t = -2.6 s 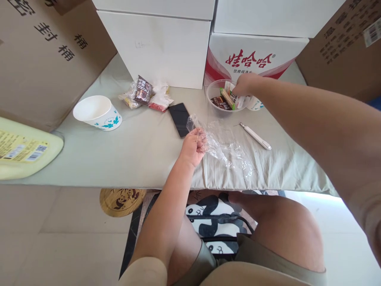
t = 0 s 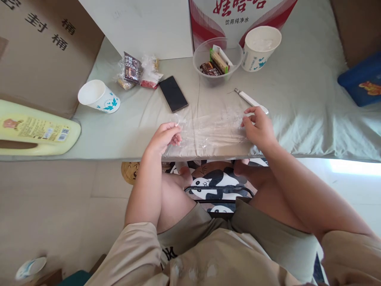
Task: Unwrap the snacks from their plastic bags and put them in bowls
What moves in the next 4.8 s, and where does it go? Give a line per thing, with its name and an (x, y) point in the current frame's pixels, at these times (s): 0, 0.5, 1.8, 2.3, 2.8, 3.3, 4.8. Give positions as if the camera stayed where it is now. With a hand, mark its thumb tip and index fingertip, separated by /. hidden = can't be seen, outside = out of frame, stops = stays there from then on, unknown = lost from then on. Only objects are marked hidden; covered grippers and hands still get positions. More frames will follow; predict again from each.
clear plastic wrap: (211, 133) (213, 137) (220, 136) (224, 133) (219, 121) (215, 118) (229, 118)
left hand: (185, 130)/(179, 132) (189, 145)/(178, 147) (213, 125)/(211, 115) (196, 107)/(197, 113) (212, 120)/(210, 116) (207, 118)/(204, 113) (214, 108)/(212, 109)
right hand: (242, 119)/(244, 115) (245, 126)/(247, 116) (225, 113)/(226, 113) (236, 115)/(236, 111) (229, 113)/(242, 92) (226, 114)/(228, 111) (227, 119)/(231, 122)

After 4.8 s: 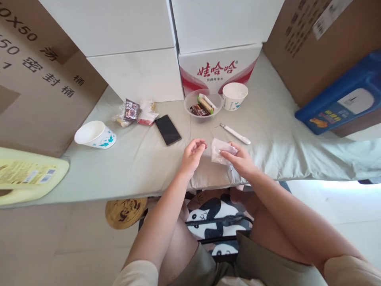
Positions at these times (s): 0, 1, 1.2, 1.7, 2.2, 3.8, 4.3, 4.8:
white paper bowl with teal pattern: (235, 96) (234, 98) (232, 97) (263, 94) (261, 71) stops
red and white snack packet: (146, 117) (146, 117) (146, 117) (146, 117) (146, 117) (151, 132) (142, 133) (217, 143)
clear plastic wrap: (148, 114) (148, 114) (148, 114) (148, 114) (148, 114) (151, 132) (142, 133) (218, 140)
left hand: (208, 143)/(206, 143) (207, 137)/(208, 142) (206, 138)/(207, 143) (212, 138)/(212, 144) (212, 136)/(212, 143) unknown
right hand: (220, 152)/(224, 153) (225, 91)/(228, 96) (227, 93)/(229, 93) (268, 99)/(269, 95) (253, 106)/(260, 100) (151, 133)/(149, 127) (144, 139)/(131, 126) (217, 144)/(219, 134)

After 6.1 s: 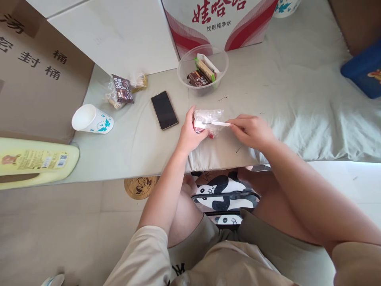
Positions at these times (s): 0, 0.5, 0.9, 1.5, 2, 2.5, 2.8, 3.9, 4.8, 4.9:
red and white snack packet: (205, 122) (200, 124) (210, 133) (212, 126) (213, 130) (214, 130) (225, 131) (211, 68) (214, 65) (214, 65)
clear plastic wrap: (208, 122) (202, 121) (202, 127) (205, 126) (205, 149) (214, 147) (211, 154) (198, 148) (213, 156) (213, 152)
white utility knife: (223, 124) (268, 101) stops
left hand: (210, 131)/(197, 106) (202, 121)/(196, 119) (188, 115)/(186, 118) (187, 129)/(186, 127) (178, 132)/(177, 127) (206, 133)/(203, 129) (188, 122)/(191, 127) (187, 121)/(189, 131) (200, 152)/(205, 145) (194, 144)/(199, 144)
right hand: (232, 126)/(224, 128) (243, 120)/(239, 110) (231, 127)/(226, 128) (239, 125)/(233, 125) (233, 146)/(227, 145) (220, 140)/(211, 124) (220, 140)/(216, 132) (204, 69)/(211, 67) (230, 143)/(228, 146) (232, 140)/(229, 138)

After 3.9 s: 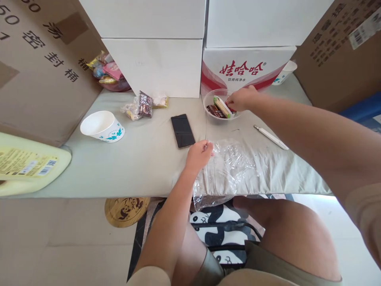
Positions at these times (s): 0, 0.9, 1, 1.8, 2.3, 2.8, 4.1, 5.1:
clear plastic wrap: (225, 169) (232, 176) (233, 173) (239, 164) (232, 179) (238, 185) (234, 166) (242, 158)
left hand: (212, 142)/(212, 151) (219, 173)/(222, 167) (215, 165)/(218, 165) (207, 147)/(205, 146) (212, 147)/(209, 143) (208, 131)/(212, 132) (222, 146)/(221, 155) (227, 148)/(221, 155)
right hand: (225, 103)/(231, 103) (248, 167)/(244, 170) (252, 164)/(247, 163) (274, 156)/(269, 152) (263, 205)/(259, 210) (240, 173)/(240, 177) (250, 149)/(247, 155) (267, 148)/(256, 155)

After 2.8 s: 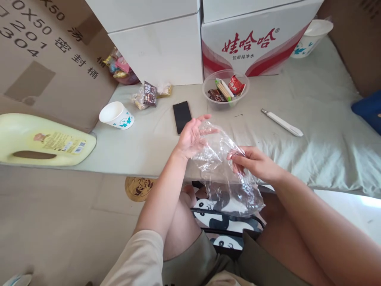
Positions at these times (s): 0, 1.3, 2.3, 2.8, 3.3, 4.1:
clear plastic wrap: (226, 171) (225, 152) (230, 144) (250, 123) (228, 135) (217, 139)
left hand: (199, 116)/(208, 119) (214, 132)/(214, 142) (214, 132)/(211, 141) (214, 123)/(207, 120) (228, 134)/(227, 132) (122, 125)/(119, 124)
right hand: (226, 159)/(229, 163) (241, 135)/(240, 142) (255, 132)/(246, 140) (258, 134)/(260, 135) (234, 134)/(237, 124) (219, 140)/(219, 130)

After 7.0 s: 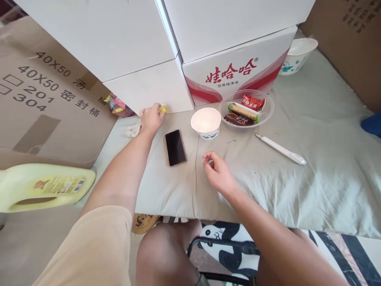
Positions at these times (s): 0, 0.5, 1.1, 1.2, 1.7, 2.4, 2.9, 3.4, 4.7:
white utility knife: (281, 149) (281, 149) (281, 149) (281, 149) (281, 149) (281, 149) (281, 149) (281, 149) (244, 170)
yellow snack in clear plastic: (161, 110) (206, 168) (203, 161) (202, 166) (206, 166) (207, 165) (217, 181) (225, 169) (195, 152)
left hand: (161, 114)/(161, 109) (206, 173)/(195, 162) (197, 163)/(193, 149) (196, 164)/(194, 150) (198, 160)/(197, 153) (198, 156)/(197, 154) (215, 174)/(217, 164) (215, 173)/(206, 153) (204, 157)/(183, 144)
right hand: (203, 165)/(202, 161) (219, 162)/(216, 156) (218, 164)/(220, 156) (215, 167)/(217, 157) (215, 171)/(218, 165) (218, 179)/(219, 159) (212, 176)/(221, 159) (225, 173)/(229, 164) (253, 176)/(249, 182)

